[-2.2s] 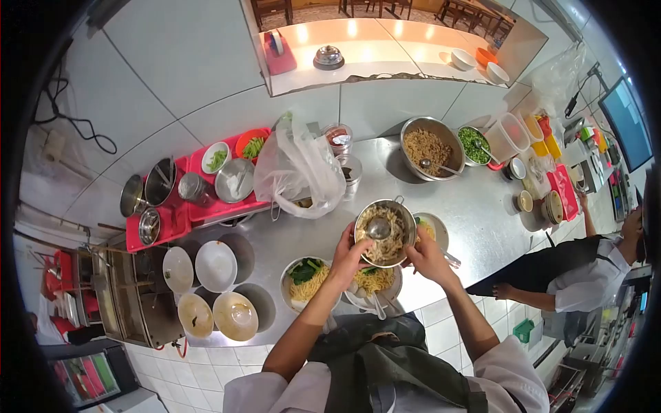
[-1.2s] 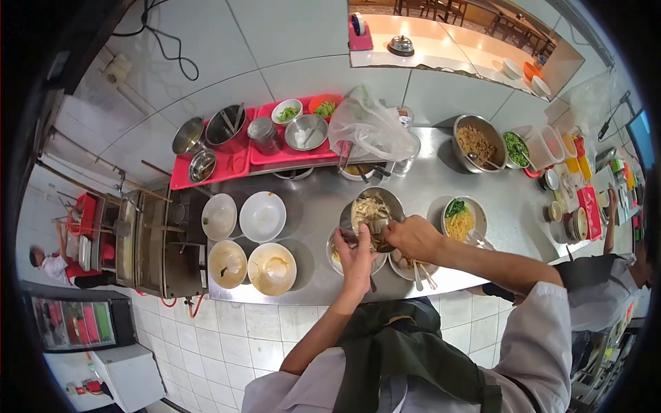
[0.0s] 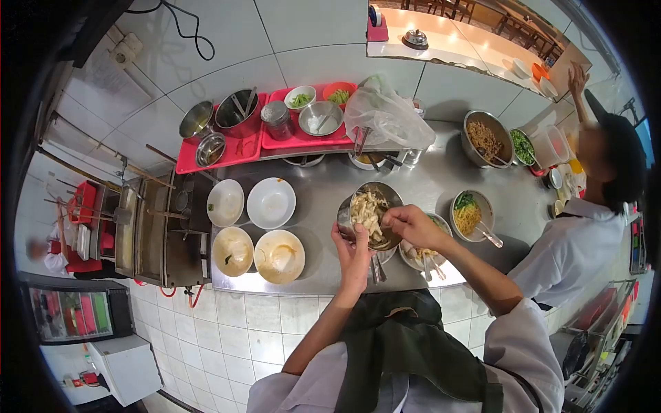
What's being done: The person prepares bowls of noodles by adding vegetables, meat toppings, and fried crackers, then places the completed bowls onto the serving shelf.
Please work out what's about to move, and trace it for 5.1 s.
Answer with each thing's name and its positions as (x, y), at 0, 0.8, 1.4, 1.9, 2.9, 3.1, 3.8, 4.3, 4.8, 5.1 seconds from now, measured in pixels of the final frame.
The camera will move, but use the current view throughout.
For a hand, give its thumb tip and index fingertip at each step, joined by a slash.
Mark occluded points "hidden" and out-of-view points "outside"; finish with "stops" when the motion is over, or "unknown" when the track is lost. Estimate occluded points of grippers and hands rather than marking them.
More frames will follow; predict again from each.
steel bowl of chicken topping: (371, 215) (341, 241) (310, 252) (307, 253) (317, 249) (330, 244) (386, 220) (396, 216) (414, 218) (431, 209)
small metal ladle: (374, 223) (378, 214) (372, 230) (366, 239) (374, 231) (375, 228) (394, 210) (396, 224) (418, 217) (469, 199)
left hand: (359, 224)/(340, 221) (312, 250)/(322, 243) (281, 263)/(293, 254) (278, 263)/(290, 255) (287, 257)/(298, 248) (304, 247)/(310, 240) (371, 226)/(353, 219) (385, 223)/(363, 219) (398, 218)/(385, 216) (412, 207)/(404, 210)
right hand: (387, 222)/(386, 228) (394, 219)/(391, 228) (387, 249)/(383, 241) (381, 243)/(382, 246) (386, 240)/(388, 238) (395, 241)/(393, 237) (410, 238)/(410, 227) (415, 232)/(411, 237) (440, 222)/(435, 228) (485, 210)/(481, 215)

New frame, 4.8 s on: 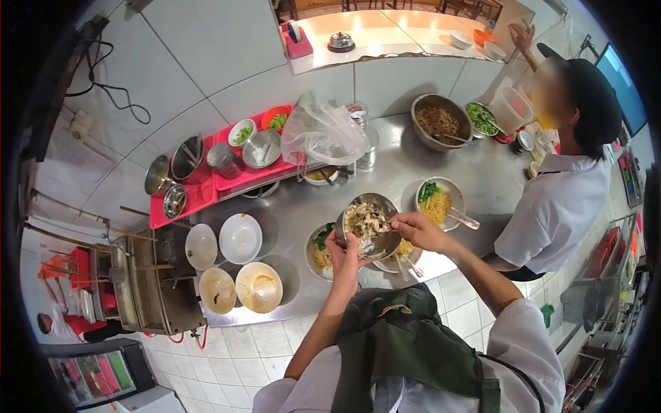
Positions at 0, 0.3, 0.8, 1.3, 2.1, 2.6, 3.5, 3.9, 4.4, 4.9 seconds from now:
steel bowl of chicken topping: (369, 226) (385, 213) (386, 221) (367, 223) (344, 229) (394, 226) (405, 143) (399, 143) stops
small metal ladle: (372, 224) (422, 193) (448, 196) (448, 202) (438, 206) (393, 235) (402, 154) stops
small white bowl of green stalks: (243, 133) (243, 133) (243, 133) (243, 133) (243, 133) (243, 133) (243, 133) (243, 134) (263, 134) (334, 204)
left hand: (350, 231)/(342, 229) (361, 216)/(359, 219) (362, 221)/(363, 224) (339, 225)/(344, 224) (313, 232)/(333, 222) (372, 226)/(364, 227) (351, 244)/(351, 237) (325, 249)/(329, 240) (264, 219)/(277, 207) (305, 206)/(325, 196)
right hand: (394, 224)/(392, 232) (442, 200)/(439, 206) (452, 216)/(452, 205) (454, 212)/(448, 216) (451, 208)/(445, 215) (419, 225)/(417, 225) (420, 150)/(422, 145) (248, 117)/(254, 114) (262, 120)/(268, 119) (323, 205)/(324, 197)

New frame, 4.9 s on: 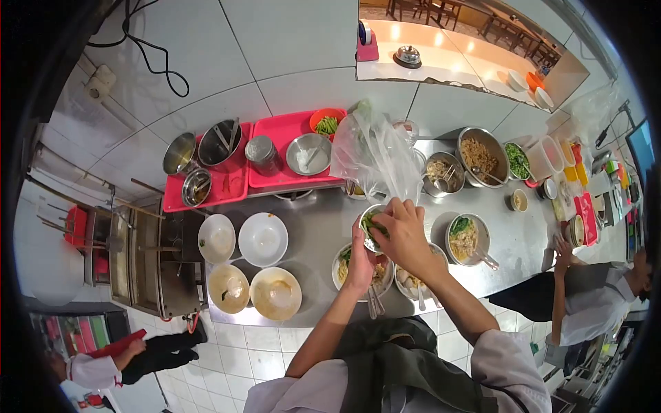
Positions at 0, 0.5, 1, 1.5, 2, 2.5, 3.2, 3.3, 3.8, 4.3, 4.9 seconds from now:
small white bowl of green stalks: (377, 227) (328, 259) (314, 266) (313, 263) (316, 266) (320, 270) (342, 277) (344, 278) (347, 279) (342, 277) (314, 287)
left hand: (354, 228)/(373, 219) (309, 265)/(332, 254) (289, 271)/(312, 261) (288, 267)/(313, 258) (291, 271)/(316, 262) (292, 276)/(319, 266) (318, 279)/(331, 264) (318, 280)/(332, 265) (322, 280)/(339, 267) (312, 278)/(338, 270) (288, 291)/(314, 284)
right hand: (375, 232)/(378, 224) (396, 254)/(397, 245) (356, 275)/(360, 267) (367, 271)/(371, 263) (356, 277)/(357, 270) (350, 277)/(351, 270) (344, 287)/(345, 280) (346, 286)/(345, 279) (347, 291)/(343, 285) (346, 278)/(348, 270) (376, 264)/(378, 262)

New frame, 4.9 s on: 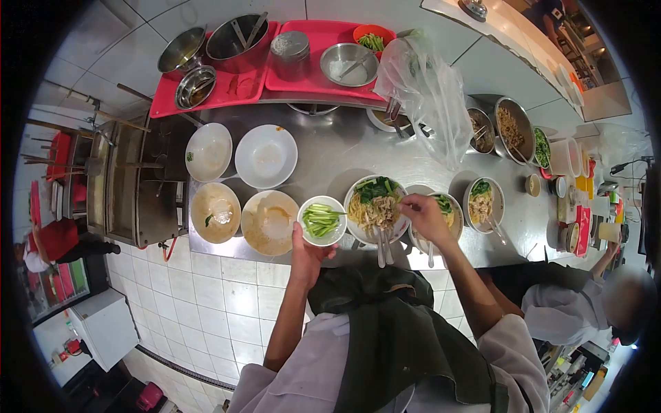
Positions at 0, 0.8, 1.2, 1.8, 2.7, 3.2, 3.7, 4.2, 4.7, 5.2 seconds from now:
small white bowl of green stalks: (322, 221) (330, 221) (352, 222) (354, 223) (364, 217) (359, 215) (360, 219) (361, 219) (369, 219) (368, 217)
left hand: (294, 222)/(324, 218) (300, 221)/(330, 215) (324, 217)/(345, 206) (327, 223)/(341, 205) (335, 220)/(349, 192) (326, 216)/(346, 194) (326, 221)/(349, 196) (329, 220)/(350, 198) (336, 218)/(356, 199) (334, 215)/(353, 198)
right hand: (399, 206)/(400, 204) (381, 216)/(385, 211) (357, 230)/(352, 221) (369, 231)/(371, 224) (377, 223)/(375, 209) (382, 209)/(378, 198) (378, 225)/(371, 213) (371, 228)/(370, 219) (387, 206)/(379, 191) (390, 201)/(392, 192)

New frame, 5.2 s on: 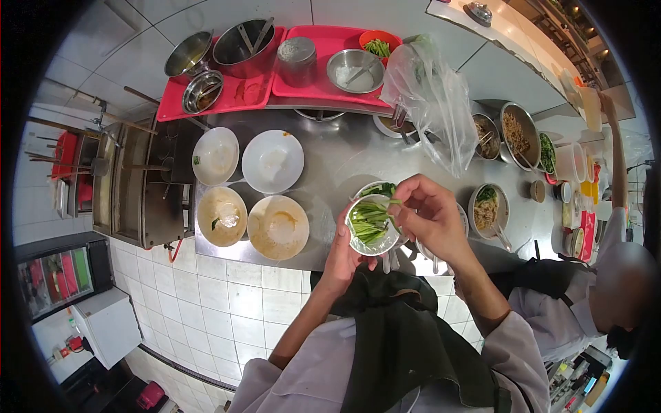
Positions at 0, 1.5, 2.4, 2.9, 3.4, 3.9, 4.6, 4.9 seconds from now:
small white bowl of green stalks: (373, 224) (340, 241) (335, 235) (351, 240) (329, 234) (344, 231) (394, 235) (411, 233)
left hand: (340, 222)/(358, 205) (310, 240)/(332, 231) (303, 233)/(333, 229) (325, 236)/(340, 217) (297, 233)/(324, 225) (310, 229)/(341, 226) (372, 228)/(383, 210) (391, 225)/(401, 208)
right hand: (395, 208)/(397, 200) (392, 222)/(394, 218) (372, 222)/(377, 216) (363, 255)/(360, 249) (414, 208)/(411, 210) (406, 213)/(407, 211) (400, 260)/(401, 246) (413, 249)/(417, 242)

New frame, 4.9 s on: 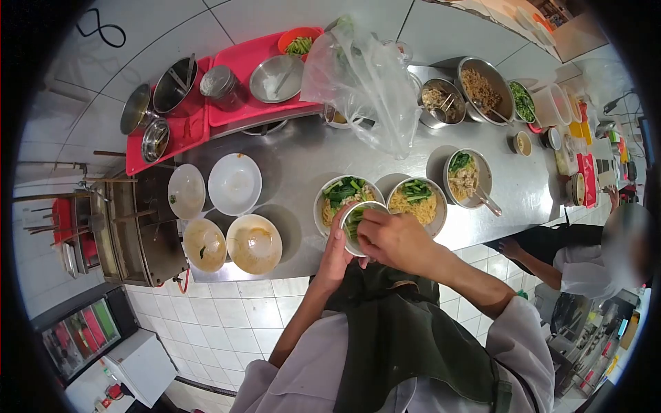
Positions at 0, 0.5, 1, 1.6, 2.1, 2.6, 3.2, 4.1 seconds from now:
small white bowl of green stalks: (365, 228) (393, 227) (394, 229) (401, 219) (418, 218) (423, 224) (429, 225) (442, 221)
left hand: (337, 226)/(353, 203) (366, 225)/(378, 205) (364, 226)/(384, 215) (369, 216)/(396, 212) (397, 214)/(404, 199) (400, 222)/(408, 201) (407, 223)/(416, 200) (426, 220)/(429, 199)
right hand: (369, 245)/(371, 237) (396, 242)/(397, 233) (458, 220)/(456, 212) (473, 186)/(474, 182) (450, 213)/(451, 202) (442, 234)/(444, 225) (450, 232)/(451, 225) (447, 231)/(450, 225)

